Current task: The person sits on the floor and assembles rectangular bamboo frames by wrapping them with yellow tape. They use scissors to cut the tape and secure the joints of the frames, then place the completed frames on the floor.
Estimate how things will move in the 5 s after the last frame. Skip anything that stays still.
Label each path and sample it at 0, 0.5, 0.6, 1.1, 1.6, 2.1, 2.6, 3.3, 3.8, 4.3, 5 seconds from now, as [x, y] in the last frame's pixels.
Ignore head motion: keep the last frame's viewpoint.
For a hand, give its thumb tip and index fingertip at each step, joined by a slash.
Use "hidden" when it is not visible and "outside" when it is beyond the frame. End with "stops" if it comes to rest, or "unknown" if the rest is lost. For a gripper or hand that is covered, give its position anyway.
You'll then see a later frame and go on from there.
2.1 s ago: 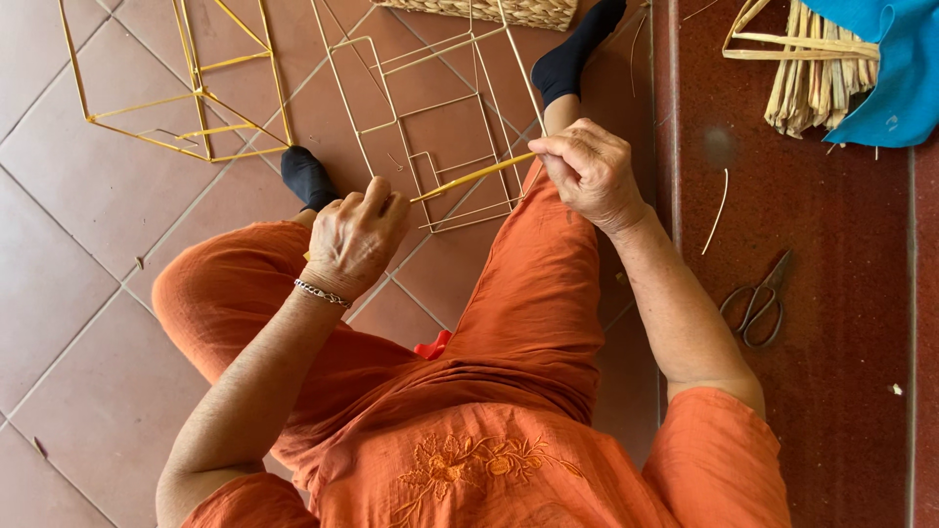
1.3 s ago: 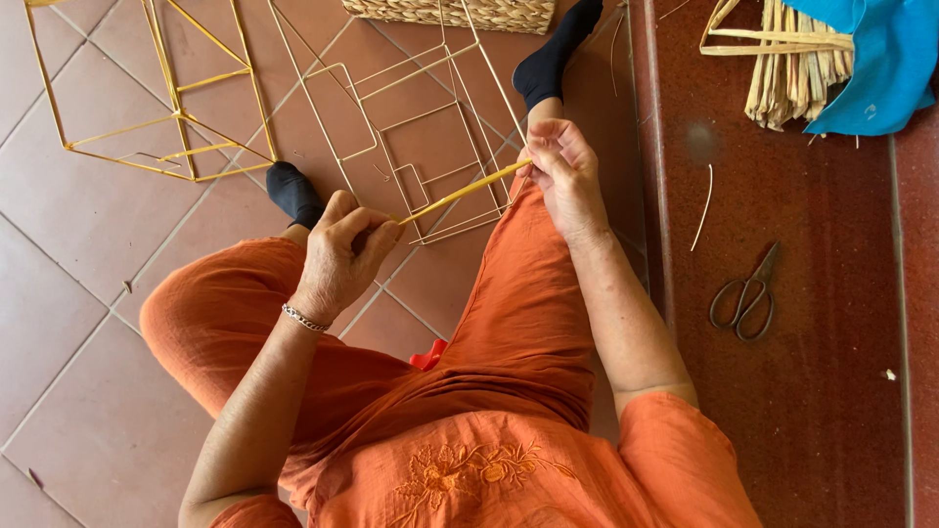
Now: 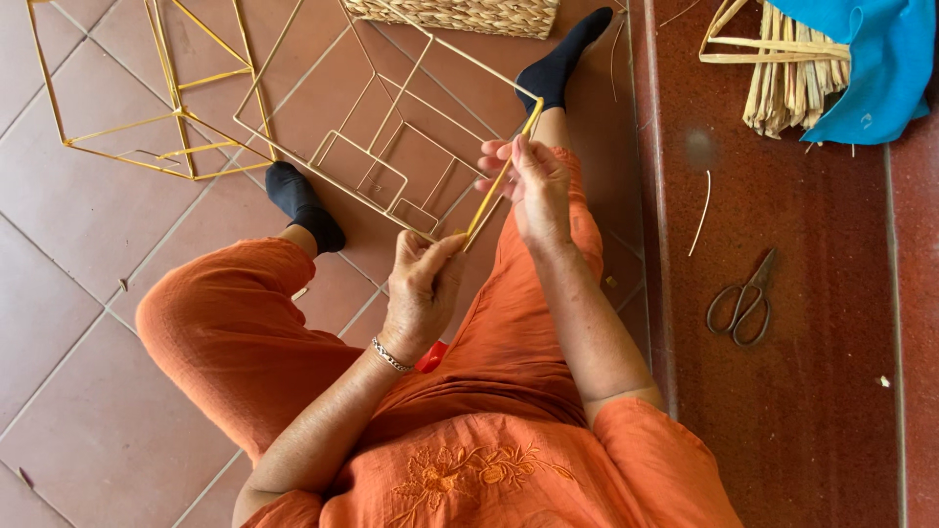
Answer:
rectangular wire frame, partly taped: [389, 114] [401, 122] [392, 121] [388, 133] [393, 132] [408, 126] [418, 119] [417, 115] [416, 85] stops
roll of yellow tape: [445, 248] [471, 253] [475, 249] [468, 255] [413, 260] [414, 232] [301, 223] [263, 182] [260, 209] [257, 237] hidden
left hand: [459, 256]/[461, 237] [491, 263]/[479, 217] [493, 271]/[469, 209] [472, 322]/[463, 288] [446, 310]/[421, 296] [432, 262]/[420, 252] [288, 217]/[293, 225] [296, 169]/[249, 165] [320, 175]/[298, 152] [354, 204]/[347, 200] [355, 205]/[348, 206]
right hand: [517, 143]/[506, 148] [519, 116]/[499, 139] [512, 161]/[489, 179] [497, 198]/[487, 219] [498, 211]/[485, 222] [523, 209]/[526, 216] [538, 195]/[542, 201] [538, 193]/[540, 200] [566, 131]/[562, 136] [531, 108]/[537, 97] [501, 141]/[536, 130]

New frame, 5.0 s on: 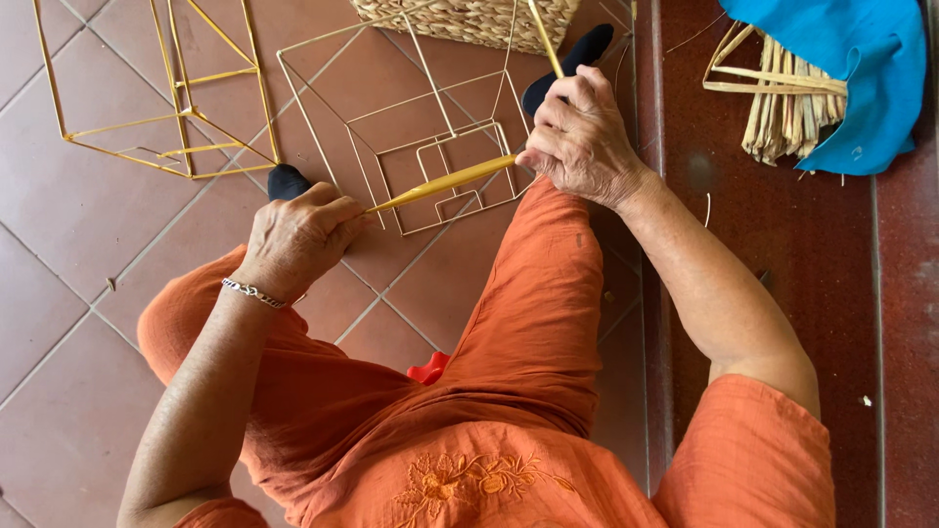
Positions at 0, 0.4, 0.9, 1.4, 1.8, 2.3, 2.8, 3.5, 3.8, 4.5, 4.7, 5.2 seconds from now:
rectangular wire frame, partly taped: [425, 106] [426, 109] [443, 124] [446, 121] [446, 124] [443, 105] [446, 112] [445, 105] [449, 116] [458, 120] [479, 119] [487, 135]
roll of yellow tape: hidden hidden hidden hidden hidden [319, 268] [360, 257] [437, 257] [429, 274] [461, 270] [510, 245] [513, 248]
left hand: [365, 219]/[357, 219] [372, 216]/[366, 215] [407, 244]/[409, 221] [410, 240]/[400, 233] [409, 233]/[403, 229] [415, 222]/[401, 223] [373, 275]/[360, 229] [458, 299]/[448, 283] [467, 320]/[447, 304] [474, 306]/[461, 279] [514, 277]/[504, 249] [512, 268]/[498, 253]
right hand: [512, 162]/[545, 152] [540, 148]/[552, 121] [469, 194]/[482, 192] [508, 174]/[536, 160] [447, 206]/[457, 195] [417, 222]/[412, 204] [393, 230]/[427, 225] [466, 219]/[480, 178] [465, 223]/[483, 211] [516, 214]/[511, 226] [565, 207]/[556, 218] [560, 225]/[561, 229]

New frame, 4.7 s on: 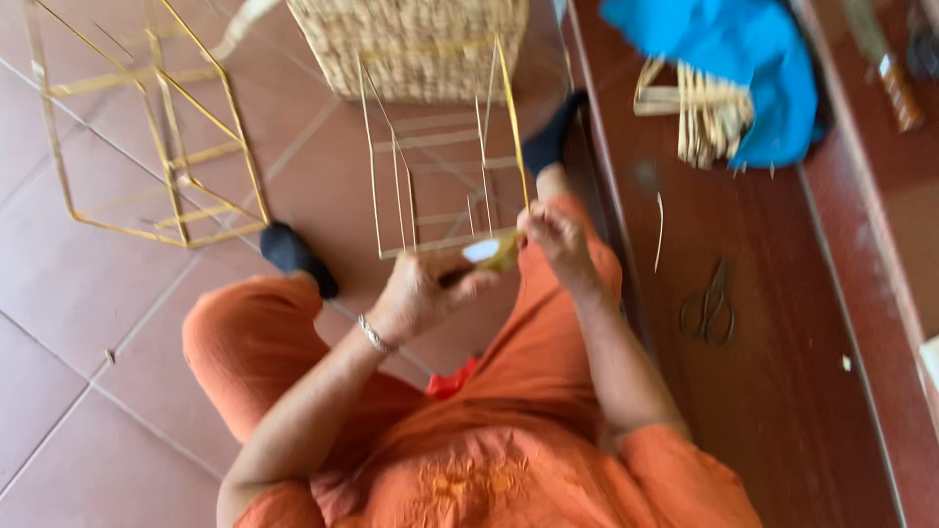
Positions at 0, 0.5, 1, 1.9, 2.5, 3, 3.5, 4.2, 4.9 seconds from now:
rectangular wire frame, partly taped: [440, 154] [448, 165] [449, 171] [450, 164] [447, 152] [445, 154] [421, 159] [425, 165] [429, 187]
roll of yellow tape: [481, 255] [484, 258] [379, 277] [358, 255] hidden hidden hidden hidden [435, 315]
left hand: [488, 283]/[477, 260] [485, 275]/[472, 265] [386, 280]/[378, 282] [381, 254]/[370, 241] [392, 254]/[387, 257] [431, 274]/[424, 266] [462, 276]/[460, 281] [491, 294]/[486, 267] [437, 351]/[443, 324]
right hand: [527, 220]/[522, 231] [525, 234]/[527, 239] [529, 228]/[530, 233] [533, 228]/[542, 224] [495, 235]/[496, 227] [527, 210]/[533, 204] [537, 163]/[529, 160] [499, 248]/[490, 260] [504, 252]/[497, 271]

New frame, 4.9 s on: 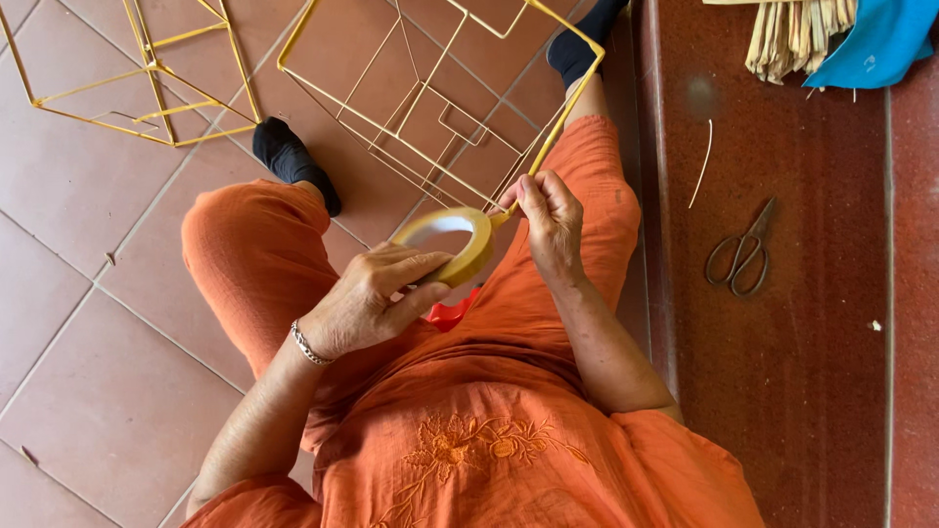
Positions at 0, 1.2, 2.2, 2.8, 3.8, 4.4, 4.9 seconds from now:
rectangular wire frame, partly taped: [443, 91] [463, 91] [467, 89] [475, 88] [489, 68] [490, 83] [487, 76]
roll of yellow tape: [442, 249] [446, 195] [277, 147] [234, 151] [279, 159] [307, 188] [324, 199]
left hand: [442, 291]/[450, 260] [452, 206]/[431, 198] [319, 134]/[273, 134] [339, 142]/[344, 135] [382, 153]/[377, 150] [415, 174]/[396, 173] [410, 175]/[422, 156]
right hand: [527, 179]/[517, 201] [551, 200]/[552, 207] [571, 193]/[570, 200] [589, 177]/[597, 174] [524, 143]/[540, 140] [622, 106]/[633, 101] [587, 119]/[591, 88]

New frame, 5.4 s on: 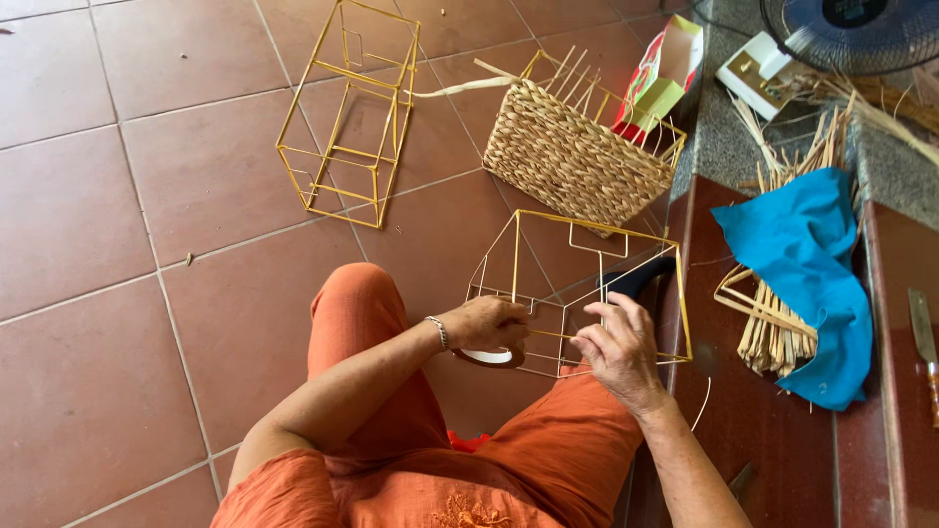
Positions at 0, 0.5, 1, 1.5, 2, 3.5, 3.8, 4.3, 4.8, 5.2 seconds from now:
rectangular wire frame, partly taped: [580, 293] [570, 287] [576, 296] [590, 301] [593, 302] [515, 277] [519, 289] stops
roll of yellow tape: [489, 352] [489, 353] [490, 353] [487, 357] [471, 354] [559, 348] [555, 356] [473, 337] [386, 313] [366, 315]
left hand: [526, 334]/[521, 329] [528, 332]/[524, 329] [525, 338]/[524, 333] [518, 335]/[517, 314] [472, 345]/[479, 339] [548, 334]/[554, 342] [556, 350]/[547, 356] [477, 318]/[467, 331] [404, 304]/[386, 306] [401, 312]/[369, 306]
right hand: [571, 340]/[585, 339] [575, 340]/[593, 339] [585, 343]/[592, 339] [527, 340]/[533, 337] [516, 338]/[520, 342] [622, 330]/[615, 337] [608, 351]/[603, 357] [611, 356]/[609, 358] [617, 355]/[618, 357] [620, 352]/[621, 353]

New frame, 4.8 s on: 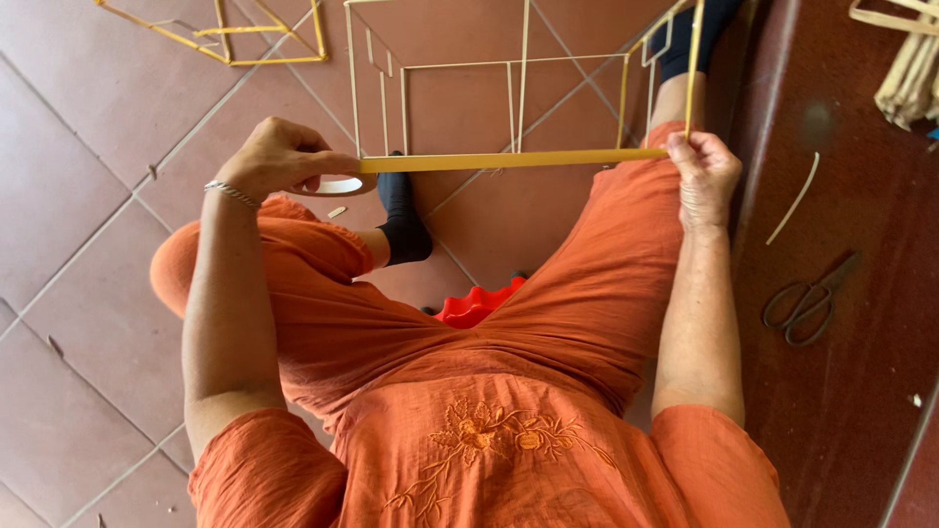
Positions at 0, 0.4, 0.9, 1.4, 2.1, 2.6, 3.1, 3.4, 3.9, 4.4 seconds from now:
rectangular wire frame, partly taped: [516, 73] [523, 71] [522, 74] [521, 88] [508, 90] [512, 85] [520, 84] [551, 60] [653, 112] [560, 78]
roll of yellow tape: [335, 180] [326, 181] hidden hidden hidden [364, 189] [359, 187] [356, 186] [411, 182] [389, 204]
left hand: [349, 162]/[334, 170] [366, 165]/[326, 168] [367, 158]/[336, 152] [379, 169]/[366, 167] [378, 173]/[378, 173] [383, 172]/[381, 168] [385, 191]/[384, 191] [397, 189]/[399, 189] [444, 214]/[461, 200] [387, 179]/[393, 177]
right hand: [674, 137]/[676, 138] [678, 132]/[681, 132] [678, 130]/[684, 130] [560, 163]/[565, 149] [663, 115]/[665, 109] [685, 115]/[700, 79] [748, 86]/[703, 119] [788, 153]/[731, 188] [847, 250]/[801, 273] [778, 110]/[769, 93]

